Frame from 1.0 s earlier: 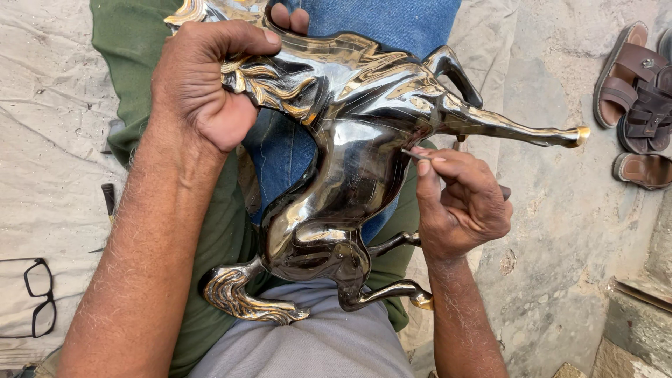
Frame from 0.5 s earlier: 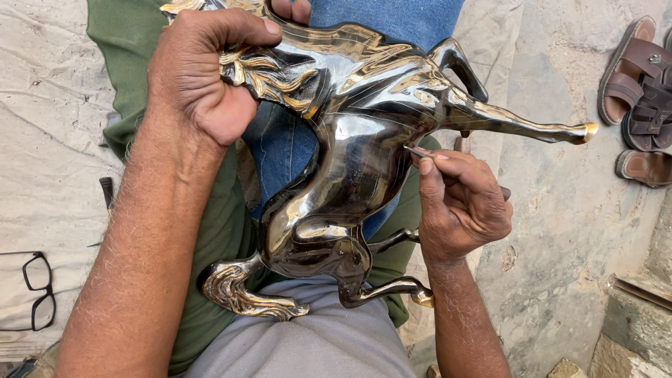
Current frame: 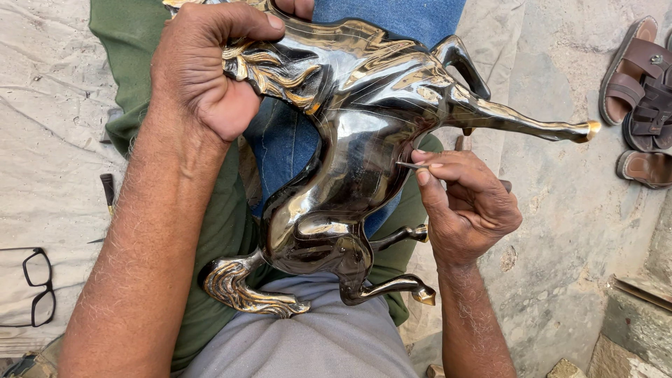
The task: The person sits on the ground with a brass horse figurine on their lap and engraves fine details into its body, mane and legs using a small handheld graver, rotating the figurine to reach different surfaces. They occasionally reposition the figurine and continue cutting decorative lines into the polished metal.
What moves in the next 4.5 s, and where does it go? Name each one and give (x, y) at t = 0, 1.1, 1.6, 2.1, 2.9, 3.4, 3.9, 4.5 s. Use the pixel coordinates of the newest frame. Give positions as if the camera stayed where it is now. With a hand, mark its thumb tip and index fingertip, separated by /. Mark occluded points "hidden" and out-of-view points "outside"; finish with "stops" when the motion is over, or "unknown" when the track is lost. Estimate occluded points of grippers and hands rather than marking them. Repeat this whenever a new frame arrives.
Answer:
small steel graver: (439, 171) (445, 137) (447, 122) (444, 120) (432, 140) (433, 152) (441, 241) (474, 191)
left hand: (262, 23)/(255, 10) (277, 23)/outside (281, 20)/outside (276, 21)/outside (273, 25)/outside (270, 24)/(268, 4) (275, 24)/outside (275, 64)/outside
right hand: (425, 170)/(437, 168) (423, 130)/(439, 125) (430, 120)/(443, 107) (427, 119)/(439, 108) (421, 147)/(434, 139) (424, 158)/(434, 149) (445, 236)/(449, 234) (467, 190)/(482, 187)

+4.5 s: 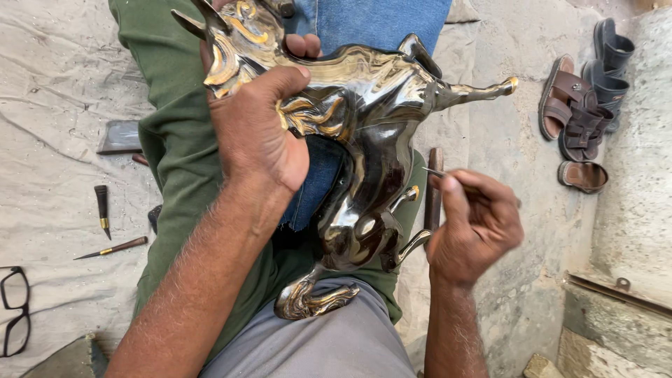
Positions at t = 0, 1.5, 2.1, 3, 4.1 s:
brass horse figurine: (373, 149) (359, 140) (354, 143) (363, 140) (361, 138)
small steel graver: (460, 181) (418, 144) (413, 161) (430, 144) (417, 176)
left hand: (303, 76)/(256, 11) (322, 66)/(275, 27) (321, 63)/(281, 37) (309, 73)/(262, 25) (311, 71)/(287, 53)
right hand: (453, 180)/(466, 176) (402, 143)/(414, 139) (397, 157)/(408, 156) (427, 142)/(439, 137) (410, 173)/(419, 170)

